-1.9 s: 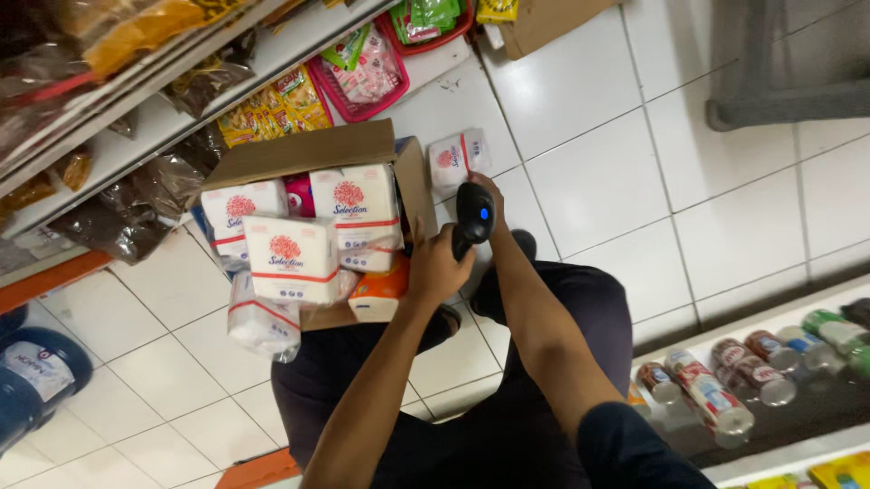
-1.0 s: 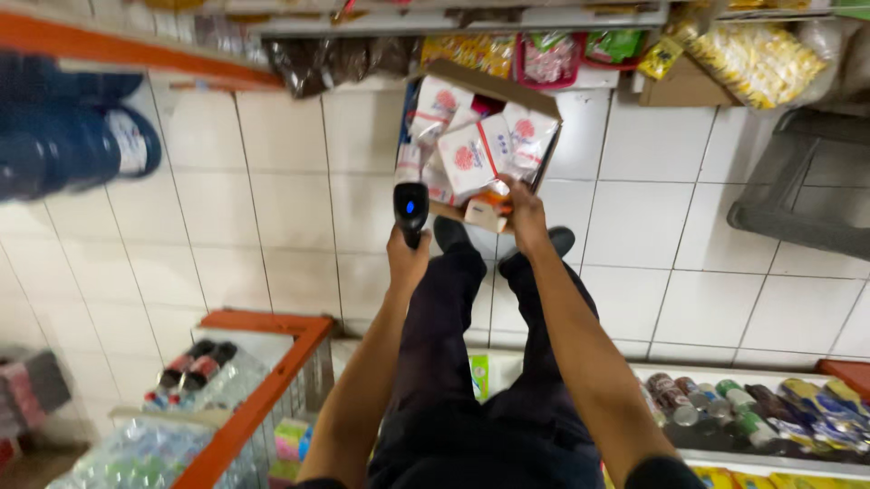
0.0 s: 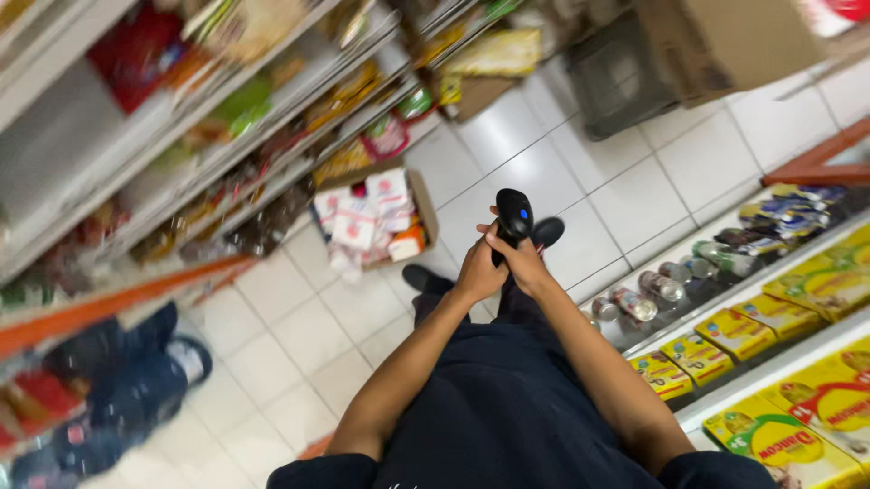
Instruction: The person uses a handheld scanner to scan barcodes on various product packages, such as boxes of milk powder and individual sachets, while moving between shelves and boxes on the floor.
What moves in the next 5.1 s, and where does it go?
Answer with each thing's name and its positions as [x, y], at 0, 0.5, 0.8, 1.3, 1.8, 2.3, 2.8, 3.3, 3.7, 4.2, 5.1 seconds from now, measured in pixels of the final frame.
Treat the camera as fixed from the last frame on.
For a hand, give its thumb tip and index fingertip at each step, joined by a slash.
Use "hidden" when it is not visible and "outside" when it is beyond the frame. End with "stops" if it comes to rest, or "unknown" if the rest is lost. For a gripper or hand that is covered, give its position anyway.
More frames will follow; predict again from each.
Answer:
black handheld barcode scanner: [511, 219] [814, 134] outside outside outside outside outside outside outside outside outside
green and white checkered cloth: hidden outside outside outside [751, 12] outside stops
strip of red and white sachets: hidden outside outside outside outside outside outside outside [830, 13] outside outside
left hand: [508, 256]/[499, 216] [757, 170]/[778, 132] [864, 34]/outside outside outside outside outside outside outside outside outside
right hand: [490, 237]/[493, 212] [792, 128]/[790, 110] outside/[867, 56] outside outside outside outside outside outside outside outside

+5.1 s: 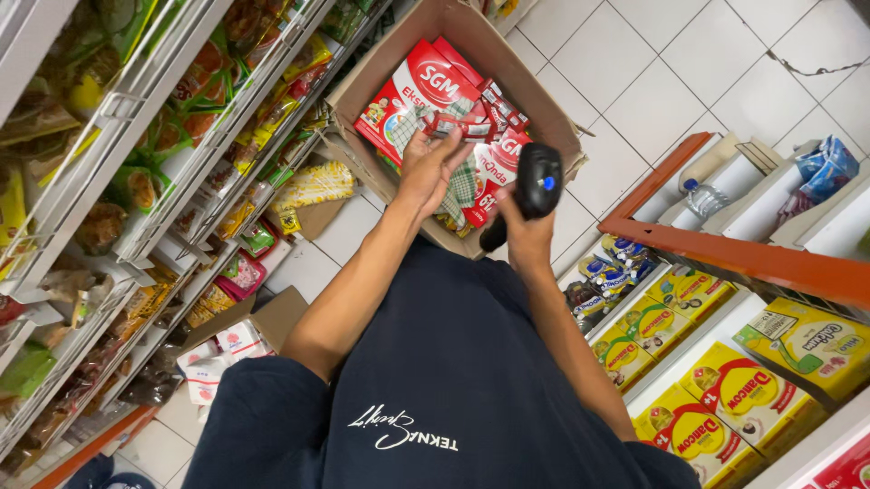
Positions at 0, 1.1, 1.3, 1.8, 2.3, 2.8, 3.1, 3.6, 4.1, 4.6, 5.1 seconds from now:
black handheld barcode scanner: [536, 183] [425, 126] [441, 123] [545, 134] [615, 200] [580, 176] [573, 147] [456, 191] [405, 236] [378, 262] [344, 275]
green and white checkered cloth: [455, 174] [455, 174] [406, 128] [514, 106] [556, 193] [564, 161] stops
strip of red and white sachets: [465, 125] [348, 80] [341, 93] [477, 144] [505, 141] [541, 165] [513, 164] [413, 168] [359, 179] [340, 209] [331, 214]
left hand: [455, 132]/[454, 117] [341, 79]/[333, 49] [328, 86]/[327, 64] [484, 147]/[499, 153] [524, 182]/[518, 191] [543, 196]/[544, 211] [506, 211]/[511, 221] [406, 181]/[426, 188] [357, 217]/[373, 190] [328, 242]/[341, 203] [321, 250]/[320, 203]
right hand: [498, 194]/[506, 188] [405, 146]/[422, 126] [416, 138]/[426, 138] [508, 146]/[523, 144] [594, 205]/[611, 202] [555, 182]/[560, 172] [540, 163]/[548, 155] [442, 221]/[446, 184] [413, 268]/[414, 249] [389, 293]/[397, 274] [345, 310]/[365, 288]

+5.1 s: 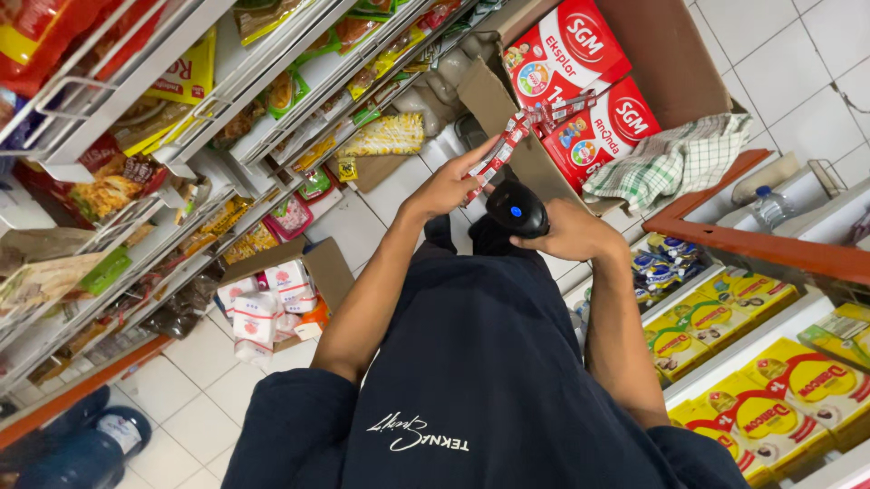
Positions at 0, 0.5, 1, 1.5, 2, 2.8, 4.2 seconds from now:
black handheld barcode scanner: [517, 211] [566, 142] [525, 155] [562, 136] [514, 163] [523, 157] [566, 175]
strip of red and white sachets: [503, 149] [511, 164] [483, 163] [492, 170] [468, 178] [471, 183] [516, 182]
left hand: [482, 183]/[497, 136] [477, 209]/[496, 172] [468, 182]/[472, 172] [458, 213]/[462, 192] [455, 198]/[463, 172] [464, 200]/[451, 167] [487, 219]/[491, 200]
right hand: [514, 245]/[531, 229] [530, 145]/[541, 139] [487, 173]/[504, 153] [520, 146]/[534, 136] [490, 175]/[491, 166] [485, 172]/[498, 160] [527, 173]/[543, 170]

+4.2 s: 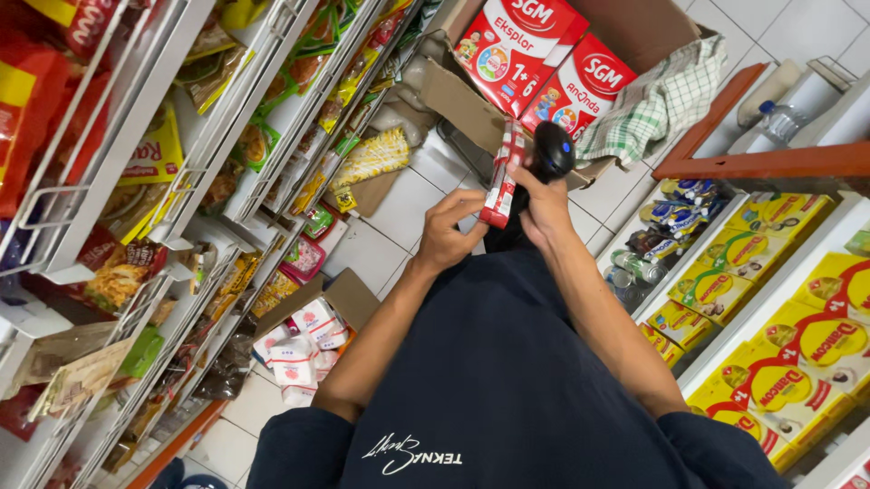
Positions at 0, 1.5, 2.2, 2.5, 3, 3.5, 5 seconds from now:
black handheld barcode scanner: [549, 155] [655, 111] [688, 90] [653, 109] [661, 78] [664, 72] [540, 186]
strip of red and white sachets: [504, 177] [588, 74] [597, 114] [600, 116] [618, 108] [622, 123] [451, 186]
left hand: [487, 219]/[486, 201] [573, 75]/[565, 59] [604, 123]/[586, 103] [615, 134]/[605, 125] [622, 140]/[604, 132] [638, 140]/[612, 114] [451, 198]/[433, 190]
right hand: [511, 165]/[526, 157] [619, 128]/[622, 120] [653, 118]/[656, 113] [639, 121]/[626, 126] [629, 105]/[627, 85] [636, 107]/[637, 87] [534, 218]/[533, 215]

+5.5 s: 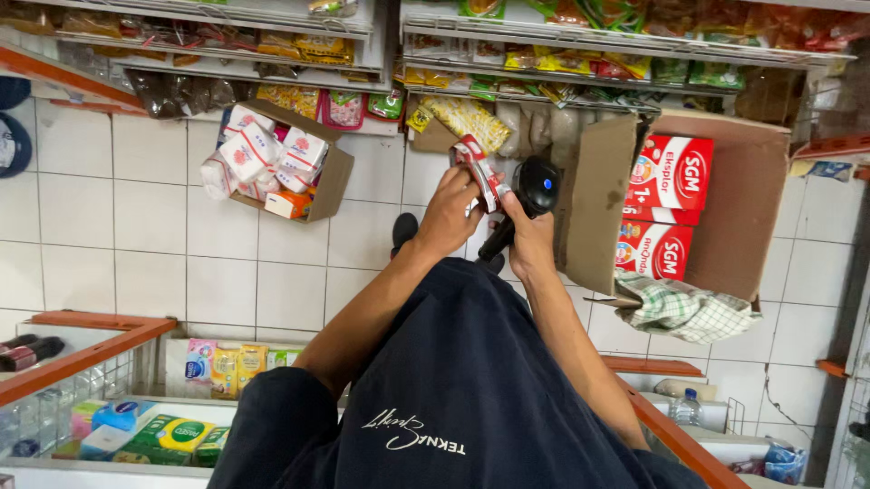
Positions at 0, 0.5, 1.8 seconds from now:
black handheld barcode scanner: [533, 190] [495, 185] [517, 173]
strip of red and white sachets: [478, 171] [436, 179] [405, 147]
left hand: [483, 208]/[498, 174] [457, 215]/[441, 184] [416, 157]/[402, 132]
right hand: [505, 196]/[508, 192] [461, 194]/[474, 185] [484, 192]/[486, 184]

